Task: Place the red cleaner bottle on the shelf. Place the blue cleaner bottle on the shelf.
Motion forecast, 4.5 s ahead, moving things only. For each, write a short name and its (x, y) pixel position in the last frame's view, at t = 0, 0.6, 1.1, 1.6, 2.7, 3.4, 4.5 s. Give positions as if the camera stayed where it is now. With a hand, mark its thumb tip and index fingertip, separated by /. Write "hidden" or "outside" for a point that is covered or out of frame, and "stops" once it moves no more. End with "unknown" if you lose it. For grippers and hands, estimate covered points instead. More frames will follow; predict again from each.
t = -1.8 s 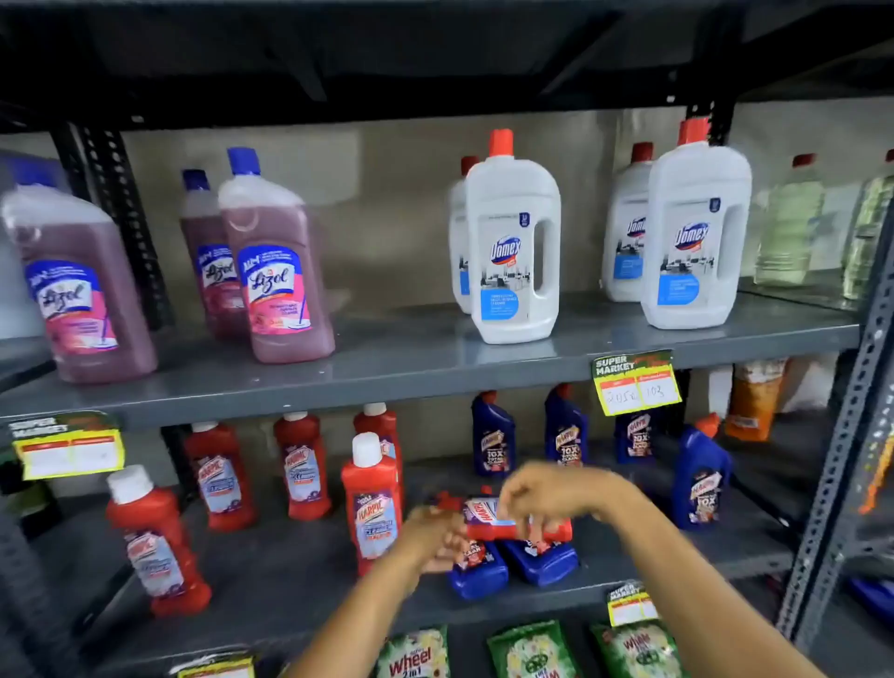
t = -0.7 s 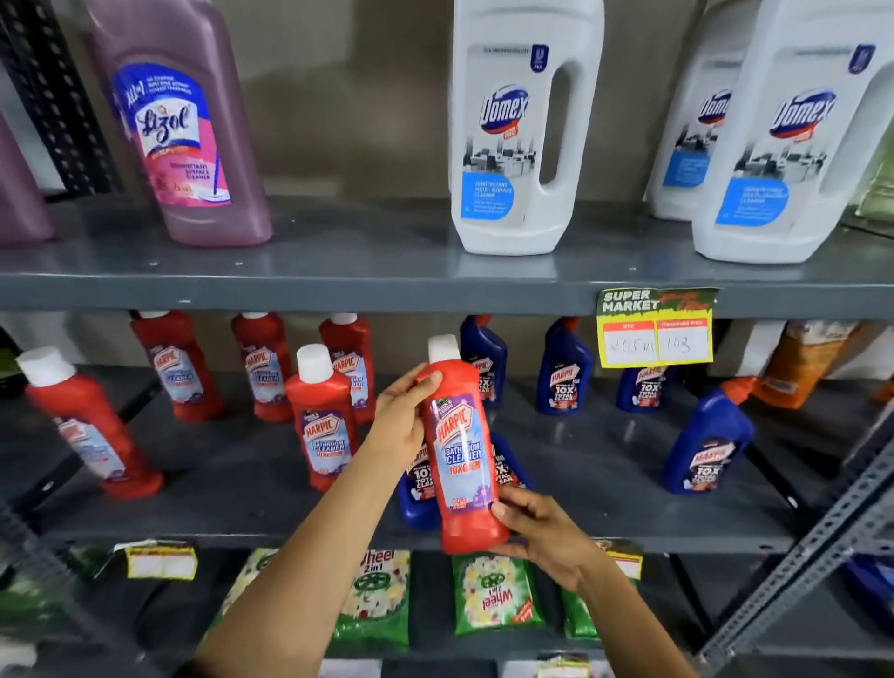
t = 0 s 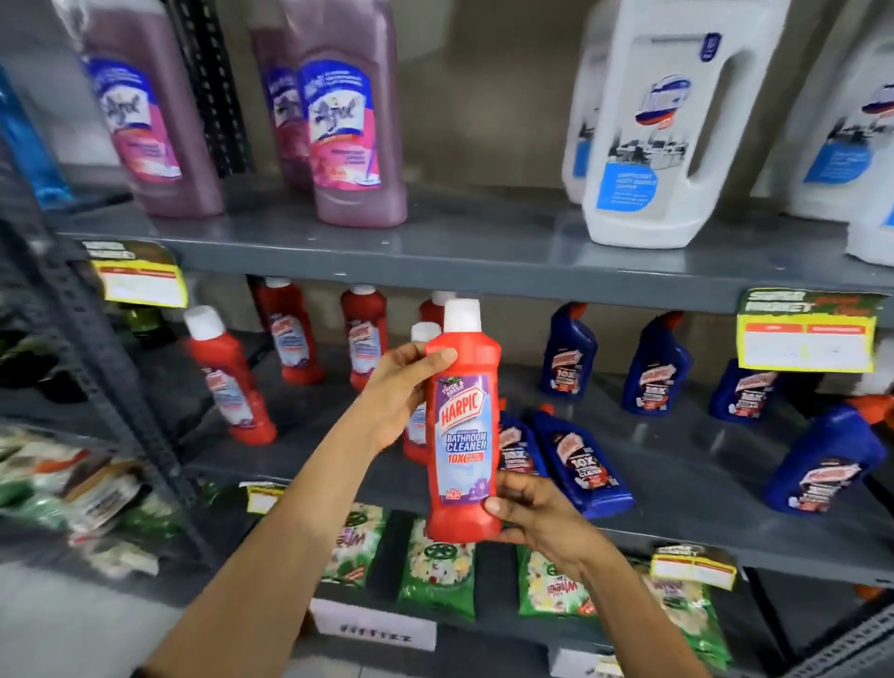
red Harpic bottle with white cap: (462, 429) (319, 389) (347, 391) (345, 390) (331, 390) stops
blue Harpic bottle with orange cap: (580, 464) (580, 464) (580, 464) (580, 464) (575, 468) (577, 447) (714, 453)
left hand: (449, 359)/(449, 358) (286, 343)/(292, 332) (319, 358)/(323, 339) (312, 363)/(315, 349) (555, 393)/(540, 405) (556, 380)/(567, 390) (724, 417)/(724, 393)
right hand: (484, 503)/(471, 481) (329, 445)/(327, 431) (351, 437)/(363, 424) (354, 450)/(367, 433) (600, 449)/(604, 469) (609, 463)/(605, 459) (736, 479)/(736, 463)

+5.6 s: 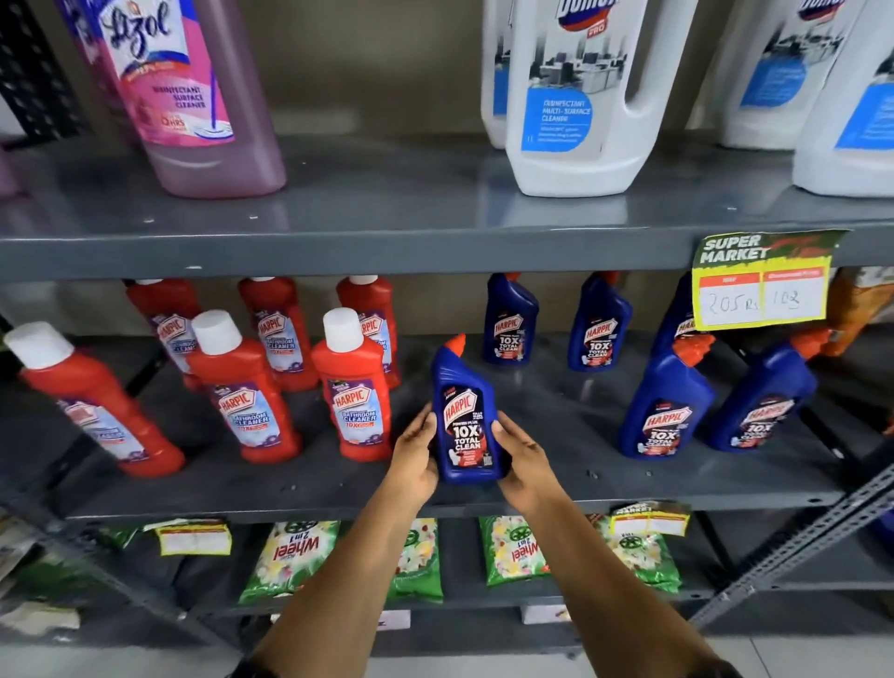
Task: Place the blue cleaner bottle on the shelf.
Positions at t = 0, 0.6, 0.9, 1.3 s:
blue Harpic bottle with orange cap: (464, 419) (495, 402) (531, 395) (535, 403)
left hand: (439, 418)/(442, 408) (466, 406)/(474, 385) (502, 398)/(508, 377) (505, 414)/(513, 400)
right hand: (488, 429)/(486, 418) (518, 417)/(512, 395) (556, 407)/(550, 384) (560, 423)/(558, 397)

